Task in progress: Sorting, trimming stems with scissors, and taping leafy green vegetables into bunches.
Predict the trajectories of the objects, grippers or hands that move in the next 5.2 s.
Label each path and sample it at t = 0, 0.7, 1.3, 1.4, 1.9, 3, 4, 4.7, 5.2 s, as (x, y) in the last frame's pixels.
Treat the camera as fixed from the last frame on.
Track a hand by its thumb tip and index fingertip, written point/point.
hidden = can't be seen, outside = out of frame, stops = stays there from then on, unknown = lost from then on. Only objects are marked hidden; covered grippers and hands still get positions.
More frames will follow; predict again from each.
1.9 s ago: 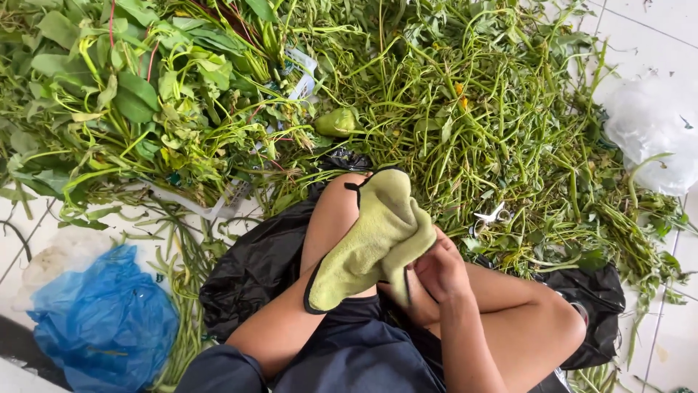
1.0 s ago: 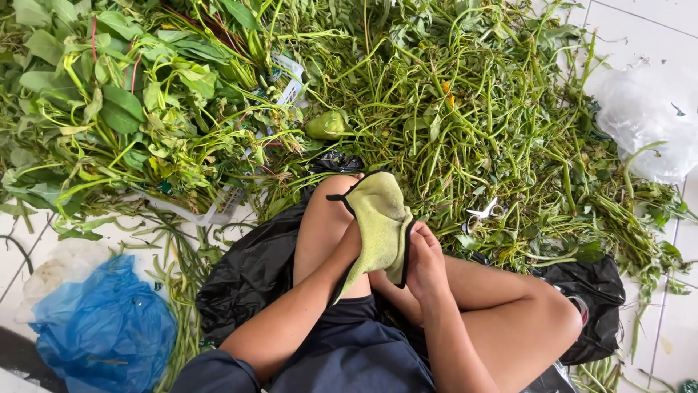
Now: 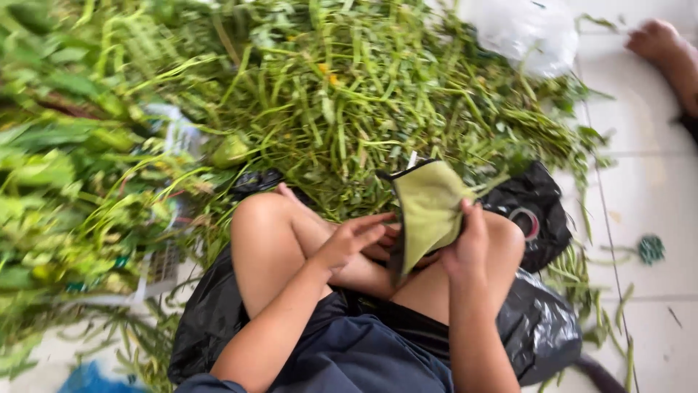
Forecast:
green cloth with black trim: (428, 213) (608, 229) (597, 224) stops
metal scissors: (412, 162) (412, 162) (415, 173) (415, 175) (417, 184) (366, 184) hidden (541, 252) (498, 212)
left hand: (384, 232)/(393, 217) (333, 211)/(343, 198) (237, 211)/(237, 193) (230, 212)/(231, 197) (280, 171)/(284, 165) (358, 184)/(352, 171) (345, 184)/(343, 185) (344, 197)/(352, 198) (345, 199)/(348, 201)
right hand: (465, 204)/(462, 191) (611, 262)/(617, 266) (379, 168)/(394, 143) (380, 175)/(405, 155) (413, 187)/(429, 180) (358, 195)/(362, 183) (546, 208)/(558, 225) (535, 250)/(541, 252) (500, 180)/(523, 178)

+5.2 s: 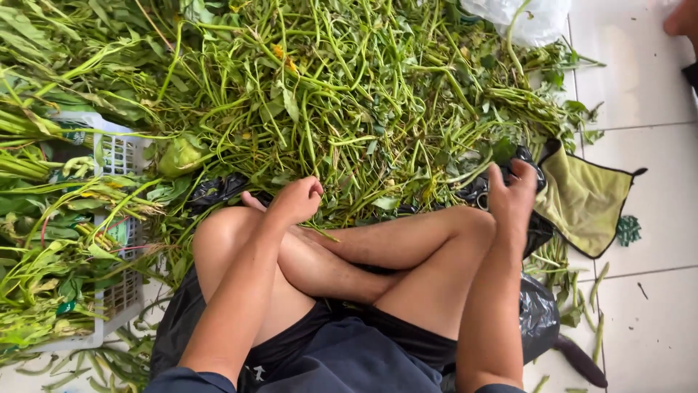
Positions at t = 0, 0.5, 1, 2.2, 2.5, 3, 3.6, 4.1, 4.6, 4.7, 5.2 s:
bunch of green stems with a yellow leaf: hidden hidden hidden hidden hidden (288, 74) (307, 111) (342, 191) (339, 193) (339, 195) (339, 206)
left hand: (317, 198)/(321, 198) (319, 199)/(319, 206) (327, 205)/(319, 207) (330, 204)/(320, 209) (329, 203)/(320, 208) (329, 202)/(321, 211) (282, 146)/(305, 161) (330, 204)/(334, 194) (328, 226)/(329, 224) (324, 235)/(327, 221) (316, 252)/(325, 242)
right hand: (489, 167)/(514, 163) (295, 102)/(331, 46) (270, 70)/outside (275, 103)/(288, 36) (277, 99)/(290, 55) (300, 92)/(301, 77) (344, 129)/(337, 115) (375, 211)/(338, 165) (345, 204)/(337, 196) (363, 173)/(354, 165) (386, 157)/(402, 129)

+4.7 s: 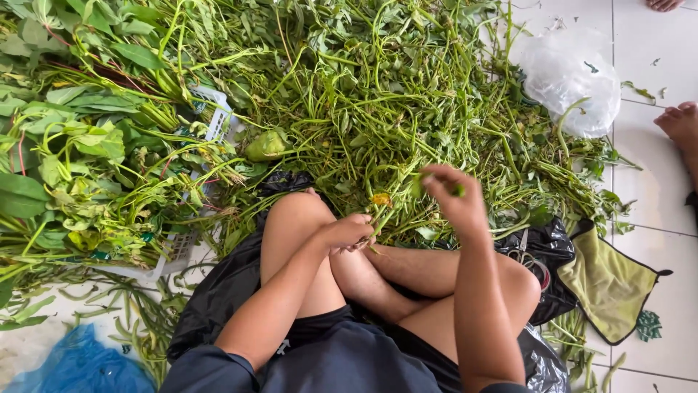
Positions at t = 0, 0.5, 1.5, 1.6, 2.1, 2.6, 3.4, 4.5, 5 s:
bunch of green stems with a yellow leaf: (390, 204) (392, 210) (436, 245) (450, 247) (466, 236) (303, 97) (313, 128) (324, 132) (327, 127)
left hand: (371, 233)/(372, 225) (364, 241)/(370, 238) (414, 305)/(412, 302) (419, 305)/(421, 297) (418, 258)/(422, 244) (295, 143)/(311, 144) (334, 162)/(339, 170) (347, 159)/(347, 164) (341, 152)/(348, 159)
right hand: (425, 182)/(420, 174) (442, 178)/(459, 162) (438, 253)/(420, 246) (454, 257)/(436, 245) (494, 234)/(493, 225) (361, 147)/(372, 126) (362, 167)/(367, 158) (339, 186)/(343, 177) (343, 193)/(356, 171)

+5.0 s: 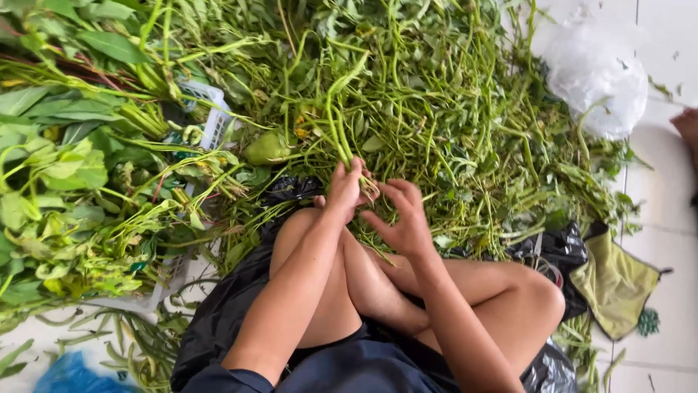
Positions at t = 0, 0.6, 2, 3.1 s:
bunch of green stems with a yellow leaf: (339, 131) (361, 139) (400, 200) (574, 361)
left hand: (356, 158)/(363, 164) (381, 169)/(380, 174) (408, 219)/(418, 229) (468, 315)/(498, 292)
right hand: (366, 209)/(380, 184) (419, 208)/(417, 195) (413, 275)/(432, 235) (556, 327)/(512, 305)

